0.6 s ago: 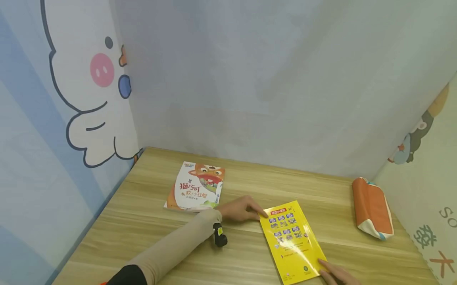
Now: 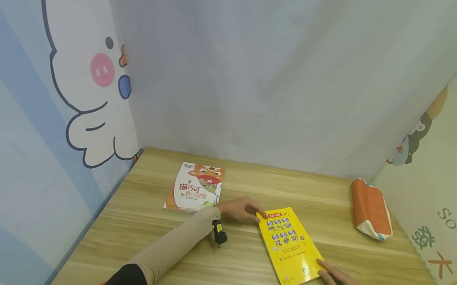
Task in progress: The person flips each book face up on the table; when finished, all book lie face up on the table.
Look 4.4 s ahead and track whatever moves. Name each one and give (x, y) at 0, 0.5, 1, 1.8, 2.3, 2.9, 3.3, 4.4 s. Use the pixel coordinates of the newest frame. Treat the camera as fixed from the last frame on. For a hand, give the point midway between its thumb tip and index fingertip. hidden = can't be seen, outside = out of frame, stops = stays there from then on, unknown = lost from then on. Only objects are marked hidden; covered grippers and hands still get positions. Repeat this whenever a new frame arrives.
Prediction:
yellow illustrated book: (290, 245) (290, 245) (293, 243) (297, 224) (295, 223) (298, 219) (298, 219) (301, 212)
left hand: (259, 217) (258, 218) (259, 215) (262, 200) (260, 197) (260, 192) (258, 192) (259, 197)
right hand: (309, 256) (311, 258) (311, 255) (319, 234) (319, 230) (323, 228) (321, 226) (325, 223)

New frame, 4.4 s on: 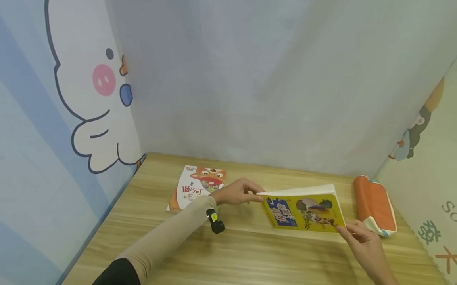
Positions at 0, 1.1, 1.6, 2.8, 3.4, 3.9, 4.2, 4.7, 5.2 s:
yellow illustrated book: (302, 210) (298, 212) (297, 219) (291, 217) (288, 214) (284, 207) (284, 208) (280, 209) (280, 209)
left hand: (260, 197) (262, 191) (261, 202) (258, 198) (256, 196) (254, 190) stops
right hand: (327, 220) (327, 216) (325, 221) (320, 223) (316, 218) (308, 209) (307, 210) (300, 212) (300, 214)

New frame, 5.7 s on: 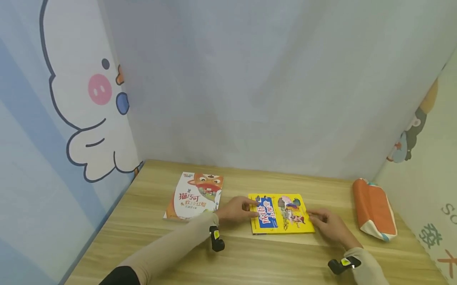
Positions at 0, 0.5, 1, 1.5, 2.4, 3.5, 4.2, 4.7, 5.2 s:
yellow illustrated book: (281, 213) (280, 213) (280, 213) (281, 213) (281, 216) (277, 210) (275, 205) stops
left hand: (255, 206) (257, 223) (256, 231) (253, 223) (250, 192) (253, 185) (254, 181) stops
right hand: (300, 211) (294, 200) (290, 194) (294, 198) (301, 232) (289, 231) (288, 225) stops

